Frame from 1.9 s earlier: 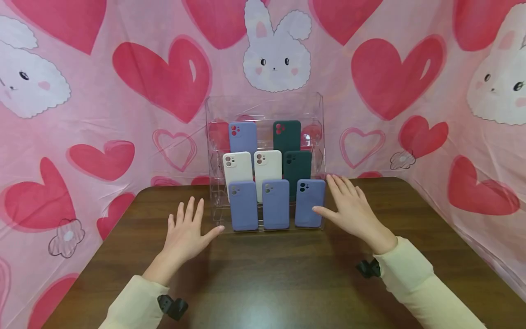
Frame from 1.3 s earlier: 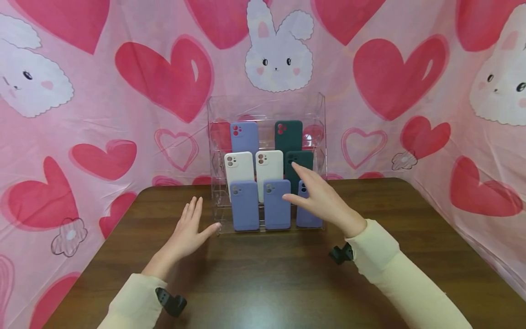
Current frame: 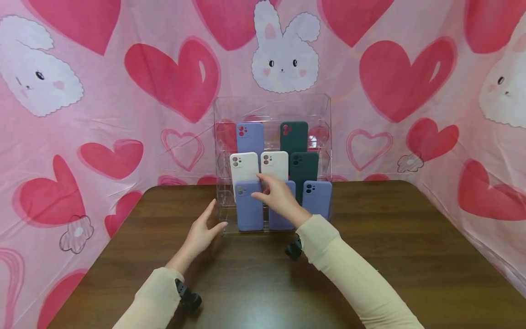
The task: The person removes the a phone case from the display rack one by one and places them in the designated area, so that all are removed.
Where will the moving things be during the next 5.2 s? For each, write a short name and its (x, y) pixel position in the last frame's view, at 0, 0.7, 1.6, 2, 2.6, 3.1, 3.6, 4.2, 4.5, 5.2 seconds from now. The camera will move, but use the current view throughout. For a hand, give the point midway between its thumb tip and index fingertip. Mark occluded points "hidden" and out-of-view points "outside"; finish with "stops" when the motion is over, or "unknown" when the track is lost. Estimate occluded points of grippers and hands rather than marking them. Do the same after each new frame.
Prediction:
purple phone case: (250, 206) (249, 208) (247, 202) (239, 228) (232, 259) (229, 273) (228, 278) stops
right hand: (253, 185) (254, 189) (254, 183) (247, 205) (241, 231) (237, 243) (237, 250) (238, 251) (238, 247) (245, 211)

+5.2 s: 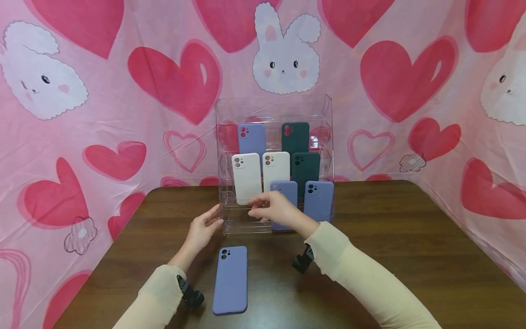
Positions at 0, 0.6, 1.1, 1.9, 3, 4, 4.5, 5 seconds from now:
purple phone case: (284, 203) (284, 203) (284, 203) (284, 207) (285, 203) (271, 247) (267, 270) (267, 276)
right hand: (247, 211) (278, 182) (292, 182) (292, 185) (293, 185) (280, 219) (275, 239) (272, 247)

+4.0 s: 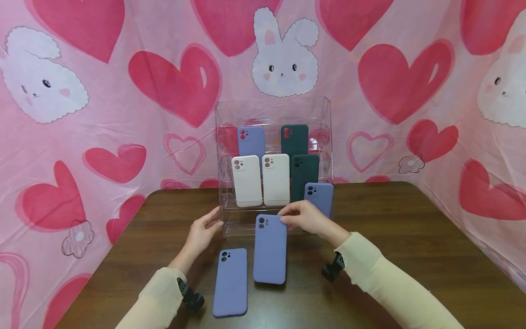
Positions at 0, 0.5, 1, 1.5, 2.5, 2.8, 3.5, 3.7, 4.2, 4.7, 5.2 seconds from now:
purple phone case: (270, 249) (267, 271) (268, 278) stops
right hand: (279, 221) (275, 241) (272, 249) (270, 251) (273, 232) (283, 214) (321, 183) (326, 183) (329, 186) stops

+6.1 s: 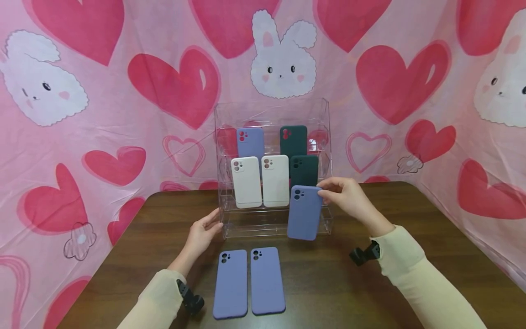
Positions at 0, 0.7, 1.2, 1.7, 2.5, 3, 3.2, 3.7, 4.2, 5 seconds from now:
purple phone case: (305, 213) (302, 253) (302, 269) (302, 275) stops
right hand: (319, 191) (311, 224) (308, 239) (305, 245) (304, 251) (302, 239) (304, 229) (313, 195) (318, 161) (316, 158)

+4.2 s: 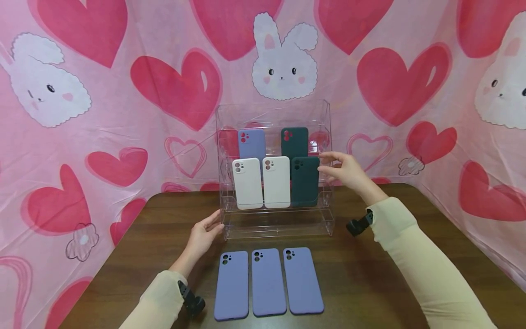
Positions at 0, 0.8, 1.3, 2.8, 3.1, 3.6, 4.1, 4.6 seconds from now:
dark green phone case: (305, 181) (305, 181) (305, 182) (317, 206) (320, 226) (331, 256) (338, 272) (338, 276)
right hand: (319, 162) (317, 159) (318, 161) (333, 182) (335, 201) (340, 227) (341, 243) (338, 249)

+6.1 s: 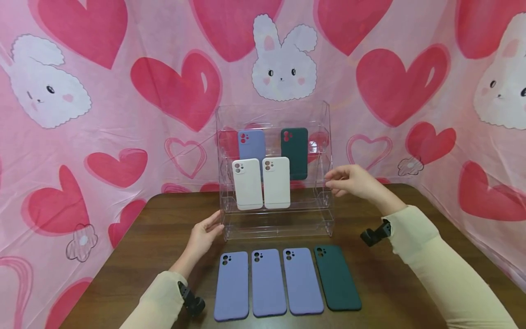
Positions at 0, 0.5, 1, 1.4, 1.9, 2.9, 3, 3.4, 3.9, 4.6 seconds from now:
white phone case: (276, 183) (276, 183) (276, 183) (277, 182) (276, 183) (288, 183) (292, 187) (312, 207) (344, 236) (371, 265)
right hand: (328, 183) (307, 160) (293, 158) (286, 160) (286, 163) (302, 159) (305, 163) (324, 180) (353, 207) (374, 237)

